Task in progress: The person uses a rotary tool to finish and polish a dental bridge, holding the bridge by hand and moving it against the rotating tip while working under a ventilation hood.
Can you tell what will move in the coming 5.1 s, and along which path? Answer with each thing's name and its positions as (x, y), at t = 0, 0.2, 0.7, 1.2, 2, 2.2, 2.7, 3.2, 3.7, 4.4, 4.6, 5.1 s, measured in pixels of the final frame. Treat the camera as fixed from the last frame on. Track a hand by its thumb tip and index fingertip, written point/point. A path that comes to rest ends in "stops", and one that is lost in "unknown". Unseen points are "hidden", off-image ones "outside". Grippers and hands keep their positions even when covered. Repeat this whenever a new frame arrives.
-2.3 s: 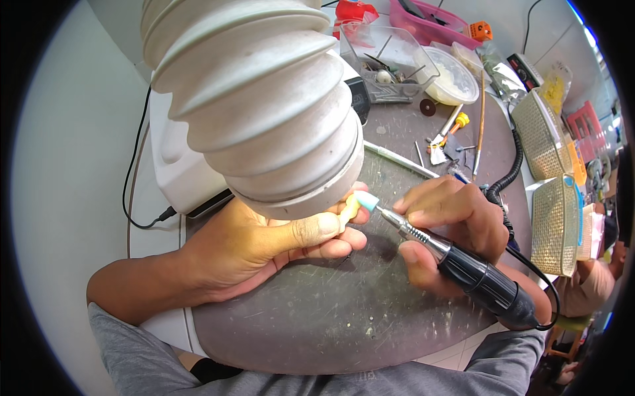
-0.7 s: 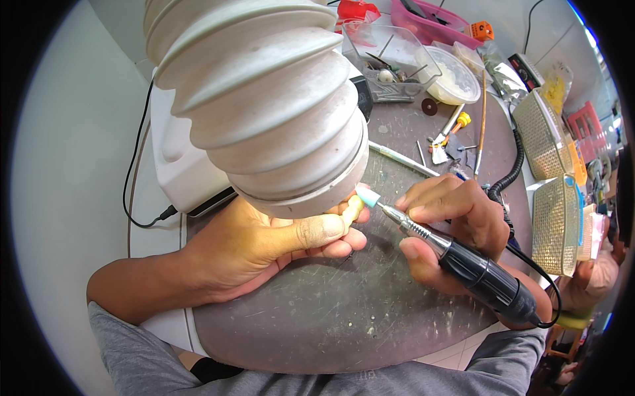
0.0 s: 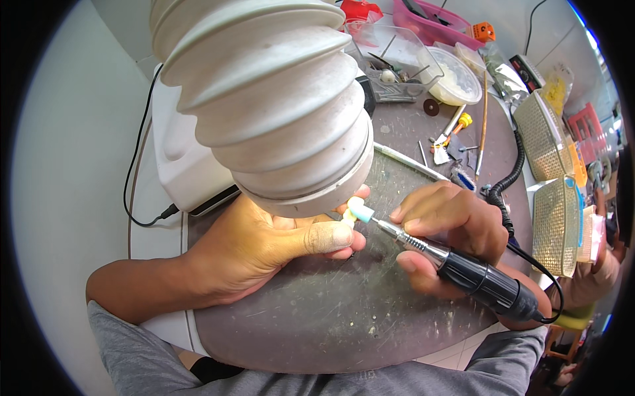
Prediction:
left hand: (348, 229)/(357, 190) (348, 228)/(358, 189) (345, 226)/(356, 189) (346, 224)/(357, 190) (347, 225)/(356, 186) (345, 226)/(356, 188) (345, 223)/(358, 190) (341, 215)/(355, 187) (342, 216)/(358, 189) (347, 221)/(359, 189) stops
right hand: (395, 252)/(414, 224) (397, 251)/(414, 221) (404, 245)/(421, 214) (400, 250)/(417, 218) (407, 248)/(423, 219) (404, 249)/(421, 220) (402, 246)/(418, 216) (397, 247)/(414, 214) (400, 244)/(417, 212) (402, 245)/(418, 210) (398, 249)/(415, 217) (395, 252)/(413, 220)

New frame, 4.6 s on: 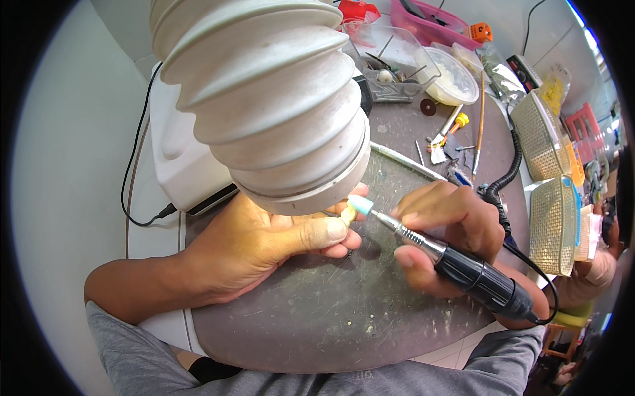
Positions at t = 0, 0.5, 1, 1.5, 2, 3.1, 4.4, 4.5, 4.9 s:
black and silver rotary handpiece: (452, 266) (452, 269) (456, 263) (425, 271) (409, 246) (410, 237) (434, 234) (438, 235) (449, 225)
ivory dental bridge: (348, 214) (348, 214) (349, 213) (340, 249) (330, 218) (332, 222) (344, 229) (349, 227) (358, 217)
left hand: (344, 225)/(353, 190) (343, 226)/(355, 191) (347, 224)/(355, 189) (330, 229)/(317, 207) (298, 203)/(295, 194) (305, 209)/(297, 197) (328, 228)/(337, 218) (329, 228)/(340, 218) (333, 219)/(350, 206)
right hand: (393, 250)/(410, 218) (390, 253)/(408, 221) (397, 248)/(413, 214) (347, 261)/(365, 224) (361, 252)/(367, 211) (359, 247)/(360, 217) (359, 240)/(360, 206) (361, 238)/(364, 204) (376, 230)/(378, 198)

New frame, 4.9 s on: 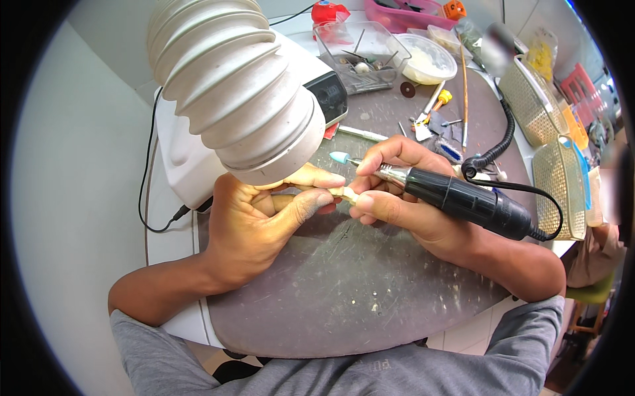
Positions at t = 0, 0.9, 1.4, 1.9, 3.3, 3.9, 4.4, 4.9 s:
black and silver rotary handpiece: (435, 191) (433, 191) (466, 209) (447, 236) (440, 238) (439, 240) (441, 240) (447, 224)
ivory dental bridge: (345, 194) (342, 196) (338, 197) (327, 208) (327, 209) (325, 209) (328, 208) (332, 207)
right hand: (363, 204)/(362, 175) (363, 201)/(361, 177) (414, 201)/(391, 152) (383, 238)/(406, 195) (380, 237)/(395, 194) (381, 237)/(395, 193) (380, 239)/(395, 195) (387, 221)/(404, 179)

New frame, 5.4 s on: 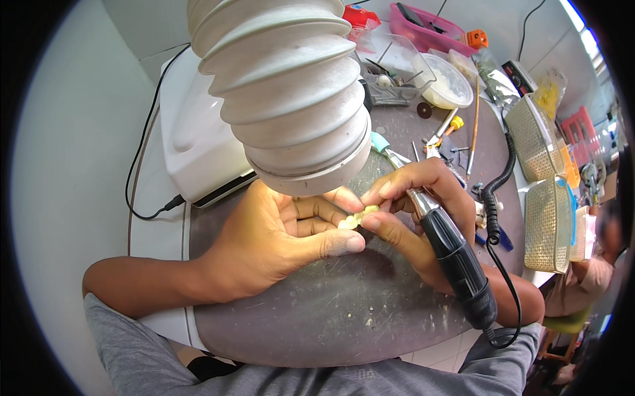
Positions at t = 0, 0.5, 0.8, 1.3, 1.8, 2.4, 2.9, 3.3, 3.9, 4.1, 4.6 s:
black and silver rotary handpiece: (443, 232) (449, 224) (446, 218) (454, 226) (448, 223) (451, 212) (451, 212) (448, 219) (463, 251) (450, 256) (440, 267)
ivory dental bridge: (357, 218) (363, 213) (363, 221) (364, 214) (364, 216) (362, 213) (368, 213) (358, 210) (344, 212) stops
left hand: (355, 235)/(351, 207) (343, 215)/(348, 200) (341, 220)/(349, 209) (347, 214)/(345, 205) (346, 224)/(350, 206) (340, 230)/(347, 211) (344, 229)/(352, 216) (342, 215)/(341, 191) (340, 204)/(352, 180) (336, 205)/(352, 184) (341, 206)/(354, 187)
right hand: (368, 220)/(382, 192) (379, 219)/(385, 189) (380, 216)/(380, 189) (383, 219)/(392, 185) (376, 219)/(385, 185) (385, 209)/(391, 178) (385, 211)/(390, 180) (375, 222)/(385, 188) (417, 234)/(429, 200) (400, 245)/(421, 210) (389, 248)/(409, 216)

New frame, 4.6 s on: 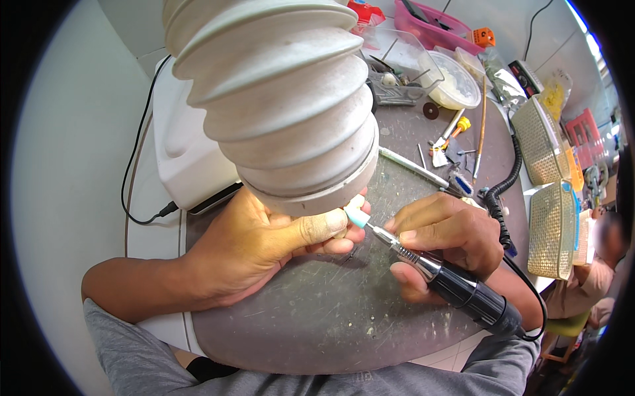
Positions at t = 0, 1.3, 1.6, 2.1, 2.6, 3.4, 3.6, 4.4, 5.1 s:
black and silver rotary handpiece: (444, 280) (447, 264) (445, 264) (447, 266) (445, 281) (449, 273) (450, 263) (466, 252) (453, 230)
left hand: (341, 216)/(356, 193) (337, 217)/(351, 192) (337, 219)/(351, 191) (337, 215)/(350, 191) (340, 218)/(351, 190) (339, 214)/(353, 192) (337, 213)/(352, 192) (344, 216)/(354, 194) (335, 234)/(352, 205)
right hand: (392, 259)/(414, 227) (386, 257)/(406, 228) (389, 254)/(406, 223) (390, 250)/(408, 221) (385, 262)/(404, 232) (390, 255)/(407, 225) (393, 251)/(408, 221) (402, 240)/(417, 203) (380, 222)/(386, 192)

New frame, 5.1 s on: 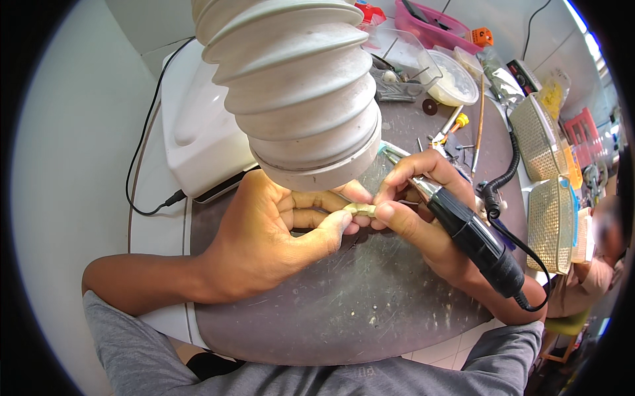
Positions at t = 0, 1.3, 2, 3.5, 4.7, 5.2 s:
black and silver rotary handpiece: (454, 218) (456, 219) (433, 227) (461, 226) (455, 220) (446, 234)
ivory dental bridge: (360, 210) (364, 210) (336, 205) (368, 208) (366, 211) (362, 213)
left hand: (340, 221)/(357, 194) (346, 218)/(354, 194) (303, 191)/(313, 178) (345, 204)/(352, 198) (356, 221)/(365, 202) (356, 207)/(362, 197)
right hand: (383, 210)/(389, 181) (385, 215)/(391, 181) (389, 223)/(392, 193) (391, 219)/(397, 187) (386, 214)/(387, 188) (374, 233)/(381, 196)

